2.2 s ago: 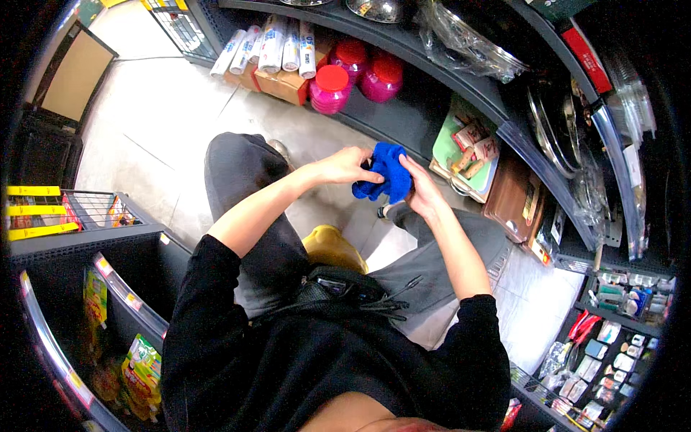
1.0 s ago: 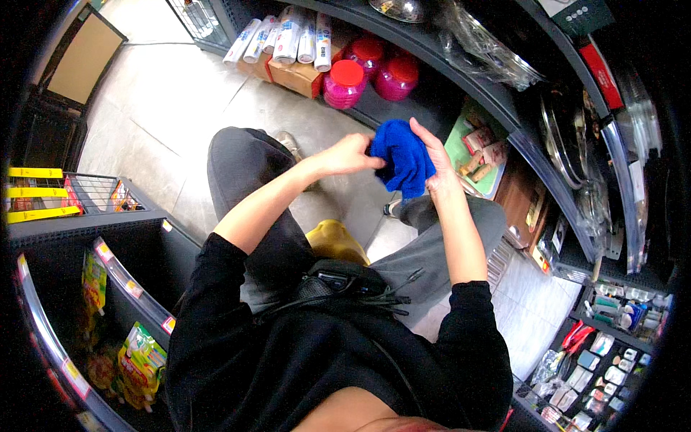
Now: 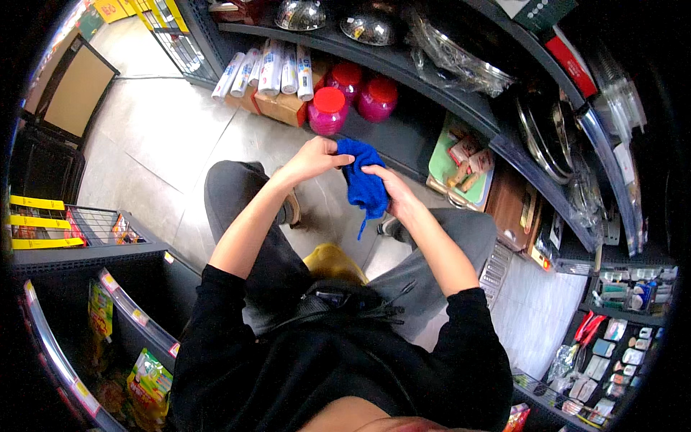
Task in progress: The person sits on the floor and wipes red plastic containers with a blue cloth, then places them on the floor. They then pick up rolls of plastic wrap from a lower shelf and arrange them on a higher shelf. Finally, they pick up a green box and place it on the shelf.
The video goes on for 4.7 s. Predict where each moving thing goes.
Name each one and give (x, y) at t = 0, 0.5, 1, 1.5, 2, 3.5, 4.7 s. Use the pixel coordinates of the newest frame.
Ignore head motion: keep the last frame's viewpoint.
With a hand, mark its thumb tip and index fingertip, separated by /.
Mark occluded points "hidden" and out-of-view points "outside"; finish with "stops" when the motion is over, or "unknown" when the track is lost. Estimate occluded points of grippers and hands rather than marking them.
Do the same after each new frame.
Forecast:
blue cloth: (364, 179) (392, 169) (402, 169) (426, 163) (370, 113) (393, 180) (451, 134)
pink jar with red lid: (327, 110) (328, 111) (342, 119) (381, 125) (369, 126) (287, 159) (284, 152)
pink jar with red lid: (377, 98) (377, 98) (377, 98) (377, 98) (377, 98) (377, 98) (380, 154)
left hand: (348, 161)/(341, 164) (339, 114)/(328, 87) (349, 128)/(346, 100) (387, 144)/(364, 109) (379, 142)/(367, 117) (294, 165)/(269, 150) (384, 164)/(365, 116)
right hand: (366, 165)/(355, 169) (396, 156)/(388, 161) (407, 155)/(399, 160) (434, 150)/(434, 153) (373, 121)/(377, 105) (397, 184)/(398, 173) (469, 125)/(462, 120)

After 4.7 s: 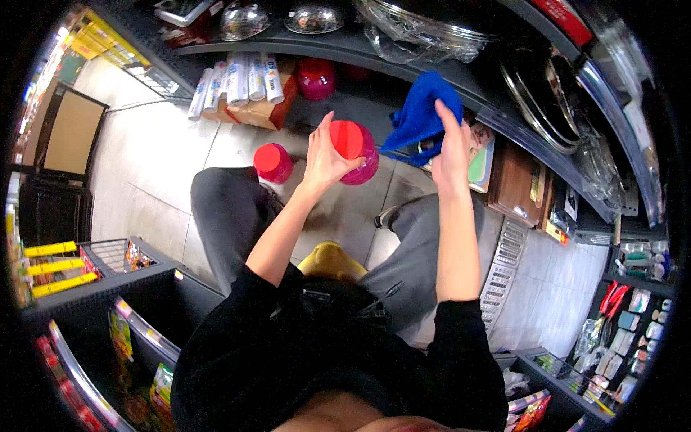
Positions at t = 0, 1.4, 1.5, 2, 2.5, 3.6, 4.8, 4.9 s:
blue cloth: (422, 117) (332, 148) (370, 125) (344, 175) (447, 205) (382, 149) (403, 119) (403, 118)
pink jar with red lid: (352, 150) (335, 193) (342, 190) (332, 196) (282, 182) (234, 167) stops
pink jar with red lid: (315, 79) (315, 79) (315, 79) (315, 79) (315, 79) (315, 79) (349, 115) (348, 139)
left hand: (360, 159)/(330, 112) (360, 209)/(322, 152) (361, 216)/(321, 154) (354, 212)/(319, 152) (294, 192)/(251, 139) (257, 145)/(233, 136) (339, 136)/(355, 81) (332, 167)/(355, 100)
right hand: (441, 103)/(435, 98) (337, 160)/(333, 131) (377, 145)/(378, 124) (350, 198)/(338, 170) (468, 209)/(457, 187) (400, 132)/(390, 122) (424, 108)/(418, 95) (423, 105)/(414, 88)

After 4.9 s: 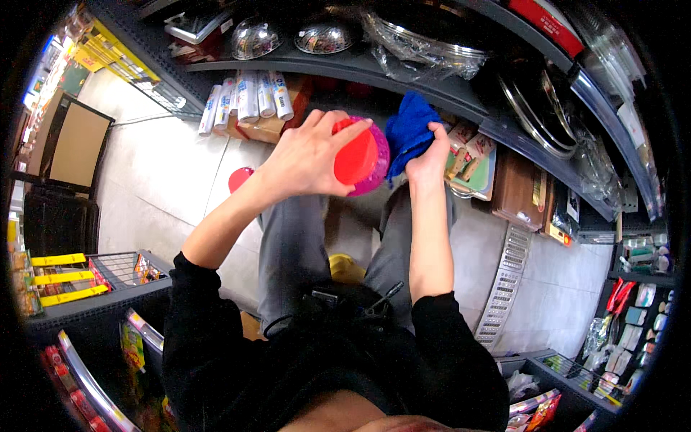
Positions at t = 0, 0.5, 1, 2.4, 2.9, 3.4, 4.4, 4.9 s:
blue cloth: (409, 133) (443, 177) (328, 182) (433, 126) (428, 138) (438, 145) (456, 193) (457, 185)
pink jar with red lid: (360, 156) (356, 195) (347, 203) (361, 188) (211, 184) (234, 221) stops
left hand: (346, 182)/(367, 119) (363, 226)/(311, 155) (372, 216)/(320, 159) (370, 212)/(333, 157) (223, 189)/(176, 176) (235, 216)/(210, 221) (367, 89)/(364, 76) (380, 86)/(376, 75)
right hand: (427, 121)/(418, 105) (460, 187)/(455, 153) (340, 190)/(326, 170) (470, 117)/(455, 92) (458, 128)/(443, 113) (462, 134)/(448, 121) (482, 170)/(472, 163) (479, 162)/(466, 156)

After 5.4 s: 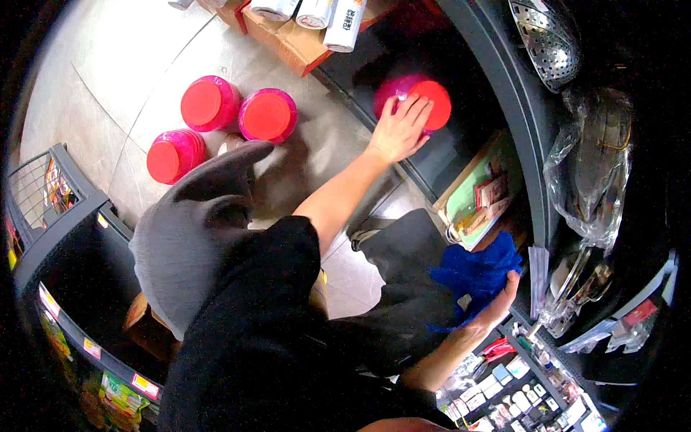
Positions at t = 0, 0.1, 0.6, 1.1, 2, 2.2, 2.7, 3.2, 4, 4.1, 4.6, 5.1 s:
blue cloth: (475, 276) (472, 274) (480, 263) (500, 389) (495, 349) (469, 302) (432, 287) (381, 107) (376, 77) stops
pink jar with red lid: (416, 104) (411, 110) (427, 146) (398, 406) (356, 405) (164, 340) (90, 125) (141, 123) (144, 117) stops
pink jar with red lid: (419, 15) (419, 15) (419, 15) (419, 15) (419, 15) (419, 15) (419, 15) (419, 15) (426, 15) (428, 18) (354, 141) (323, 129)
left hand: (427, 139)/(431, 102) (424, 141)/(415, 95) (426, 171)/(420, 103) (392, 369)/(366, 420) (373, 376)/(244, 410) (154, 362)/(35, 247) (98, 111)/(53, 122) (144, 117)/(108, 125) (251, 132)/(256, 85) (263, 147)/(268, 101) (306, 175)/(312, 107) (318, 160)/(316, 103)
right hand: (509, 269)/(501, 247) (507, 266)/(498, 244) (515, 248)/(503, 224) (533, 348)/(547, 311) (511, 281)/(511, 262) (504, 246)/(495, 231) (472, 233)/(456, 219) (408, 88)/(399, 85) outside (424, 3)/(456, 4) (355, 161)/(384, 107) (353, 102)/(377, 70)

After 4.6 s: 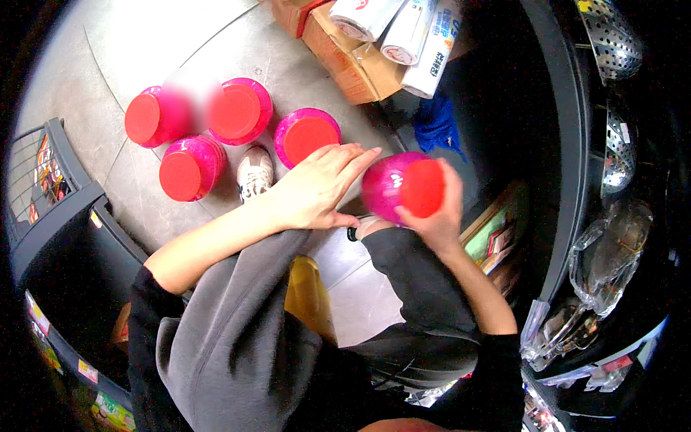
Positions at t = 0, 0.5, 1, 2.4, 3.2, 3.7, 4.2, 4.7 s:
blue cloth: (436, 124) (436, 124) (363, 171) (366, 166) (431, 139) (432, 132) (433, 126) (434, 120)
pink jar with red lid: (404, 188) (365, 161) (376, 155) (365, 158) stops
left hand: (355, 221)/(377, 150) (352, 193)/(363, 133) (346, 172)/(358, 128) (333, 166)/(318, 105) (339, 176)/(380, 136) (375, 99)/(389, 95) (373, 104)/(377, 95) (373, 107)/(368, 96)
right hand: (400, 207)/(442, 160) (400, 139)/(430, 110) (353, 177)/(366, 162) (368, 177)/(377, 161) (421, 151)/(429, 135) (434, 61)/(445, 56) (491, 179)/(492, 183) (411, 126)/(422, 110)

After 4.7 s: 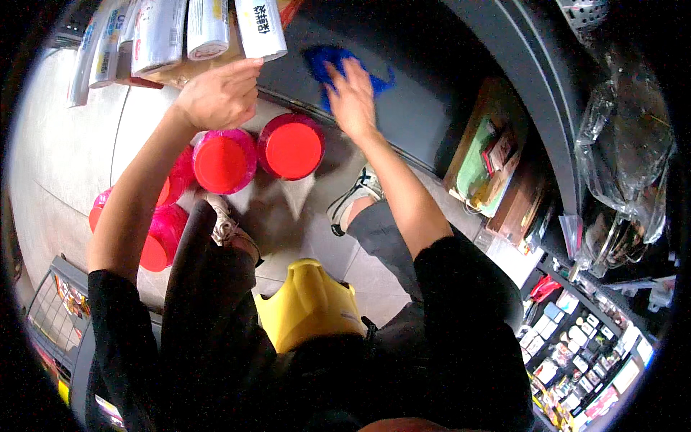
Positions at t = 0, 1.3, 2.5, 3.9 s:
blue cloth: (337, 69) hidden (492, 287) (493, 190)
left hand: (254, 102)/(244, 95) (258, 107)/(249, 96) (428, 301)/(403, 186) (335, 260)/(322, 217)
right hand: (329, 86)/(330, 64) (447, 86)/(455, 77) (510, 232)/(486, 218) (479, 182)/(491, 196)

